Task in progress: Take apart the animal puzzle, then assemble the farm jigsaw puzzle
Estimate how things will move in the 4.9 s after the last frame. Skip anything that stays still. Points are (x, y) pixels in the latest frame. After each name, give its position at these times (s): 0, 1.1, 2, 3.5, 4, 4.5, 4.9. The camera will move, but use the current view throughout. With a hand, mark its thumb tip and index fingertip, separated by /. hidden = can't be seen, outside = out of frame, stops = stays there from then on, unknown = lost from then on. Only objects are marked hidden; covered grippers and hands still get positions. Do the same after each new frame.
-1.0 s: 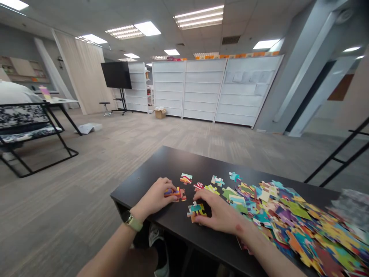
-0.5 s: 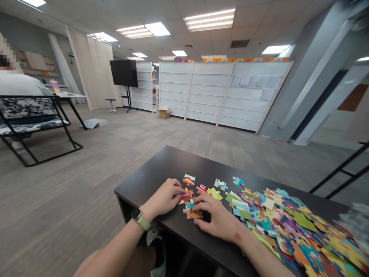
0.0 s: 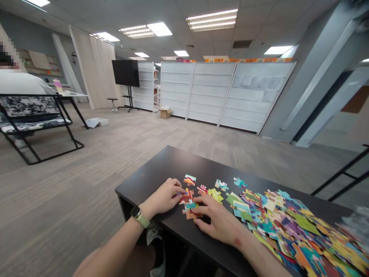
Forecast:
teal, yellow and brown jigsaw piece: (191, 210) (192, 207) (205, 212) (207, 214) (207, 214) (212, 222) (213, 228)
red barn jigsaw section: (184, 197) (182, 195) (175, 198) (176, 199) (173, 198) stops
red and yellow jigsaw piece with barn window: (203, 189) (203, 189) (203, 189) (200, 196) (202, 196) (202, 192) (200, 193)
yellow-green jigsaw piece: (216, 195) (216, 195) (216, 195) (209, 200) (222, 207) (221, 199) (206, 193)
left hand: (183, 195)/(189, 195) (181, 194)/(185, 193) (176, 198)/(174, 195) (178, 205)/(180, 190) (198, 207)/(202, 202) (204, 218)/(206, 212) (197, 204)/(201, 197)
right hand: (197, 221)/(188, 216) (195, 215)/(191, 210) (208, 216)/(207, 208) (209, 198)/(204, 193) (224, 195)/(214, 190) (221, 206)/(216, 196) (211, 195)/(207, 196)

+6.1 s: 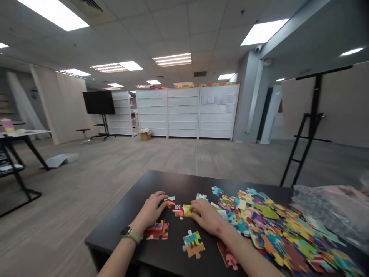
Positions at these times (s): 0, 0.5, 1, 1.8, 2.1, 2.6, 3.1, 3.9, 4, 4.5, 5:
red jigsaw piece with white stripe: hidden hidden hidden hidden hidden hidden hidden outside outside outside (223, 240)
reddish-brown jigsaw piece: hidden hidden hidden outside outside (355, 256) hidden hidden hidden hidden hidden
left hand: (166, 203)/(169, 200) (188, 225)/(189, 214) (194, 216)/(191, 212) (231, 249)/(239, 241) (234, 255)/(243, 246) (235, 255)/(247, 249) (256, 270)/(254, 239) (256, 270)/(253, 241) (256, 270)/(253, 241) (258, 270)/(255, 239) (221, 232)/(218, 222)
right hand: (190, 215)/(189, 215) (195, 215)/(188, 196) (269, 268)/(261, 242) outside outside/(342, 267) (360, 261)/(344, 250) outside/(275, 256) outside outside outside (226, 240)/(220, 237)

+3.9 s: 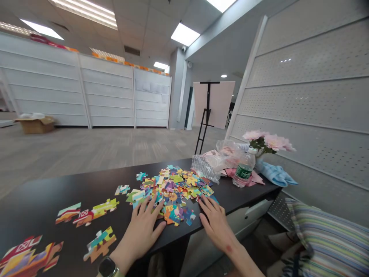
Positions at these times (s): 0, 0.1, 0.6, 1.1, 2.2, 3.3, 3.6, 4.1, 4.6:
red barn jigsaw section: (29, 259) (29, 259) (29, 259) (29, 259) (28, 262) (39, 255) stops
barn roof and sky jigsaw piece: (69, 213) (69, 213) (69, 213) (69, 213) (69, 213) (52, 211) (47, 217) (13, 231) outside
red jigsaw piece with white stripe: (200, 199) (198, 201) (199, 214) (130, 219) (13, 250) (6, 251) stops
left hand: (163, 221)/(164, 202) (163, 221)/(164, 202) (163, 221)/(165, 200) (130, 212)/(133, 202) (34, 258)/(44, 235) (40, 252)/(47, 238) (47, 254)/(54, 228) (48, 254)/(54, 224) (41, 257)/(55, 227)
right hand: (202, 215)/(197, 202) (201, 215)/(196, 205) (208, 225)/(204, 220) (137, 215)/(134, 214) (63, 235)/(43, 247) (82, 210)/(69, 210) (82, 210)/(73, 212) (72, 215)/(62, 222) (95, 205)/(83, 203)

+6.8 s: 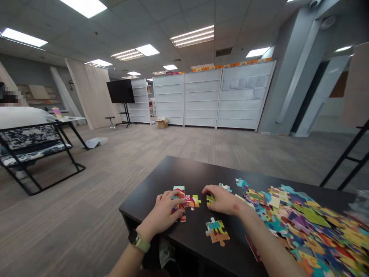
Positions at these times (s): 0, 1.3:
yellow-green jigsaw piece: (210, 200) (203, 202)
left hand: (181, 210)/(188, 203) (174, 208)/(185, 197)
right hand: (211, 206)/(203, 196) (205, 205)/(199, 203)

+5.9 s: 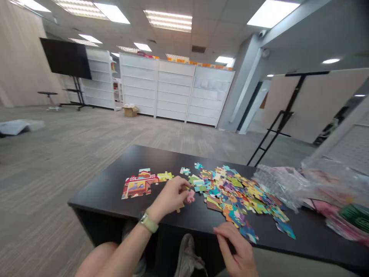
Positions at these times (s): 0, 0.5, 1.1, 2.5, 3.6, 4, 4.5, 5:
teal, yellow and brown jigsaw piece: hidden (177, 203) (177, 203) (170, 196) stops
brown and lime jigsaw piece: (213, 204) (201, 210) (204, 217) (197, 210) (207, 210) (211, 210) stops
left hand: (190, 192)/(191, 191) (187, 188)/(189, 187) (176, 195)/(175, 190) (171, 199)/(176, 193) (215, 211)/(218, 201) (222, 211)/(226, 195) (210, 197)/(214, 189) (202, 185)/(209, 186)
right hand: (221, 241)/(213, 239) (209, 233)/(197, 220) (207, 239)/(202, 225) (204, 218)/(199, 214) (253, 210)/(245, 201) (236, 211)/(233, 194) (245, 203)/(240, 197) (238, 208)/(238, 192)

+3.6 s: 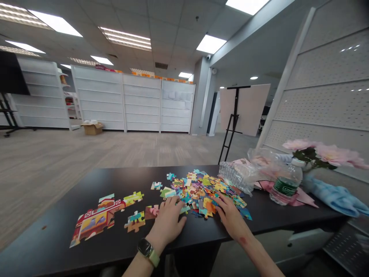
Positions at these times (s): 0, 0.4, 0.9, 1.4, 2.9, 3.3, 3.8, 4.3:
left hand: (185, 219)/(187, 206) (192, 216)/(194, 198) (181, 205)/(183, 196) (172, 195)/(179, 194) (194, 208)/(196, 199) (183, 197)/(187, 190) (183, 200)/(184, 191) (188, 206)/(193, 197)
right hand: (217, 205)/(211, 198) (205, 211)/(200, 195) (212, 200)/(207, 196) (206, 207)/(204, 192) (208, 207)/(208, 199) (222, 193)/(220, 190) (205, 211)/(203, 206) (211, 193)/(207, 190)

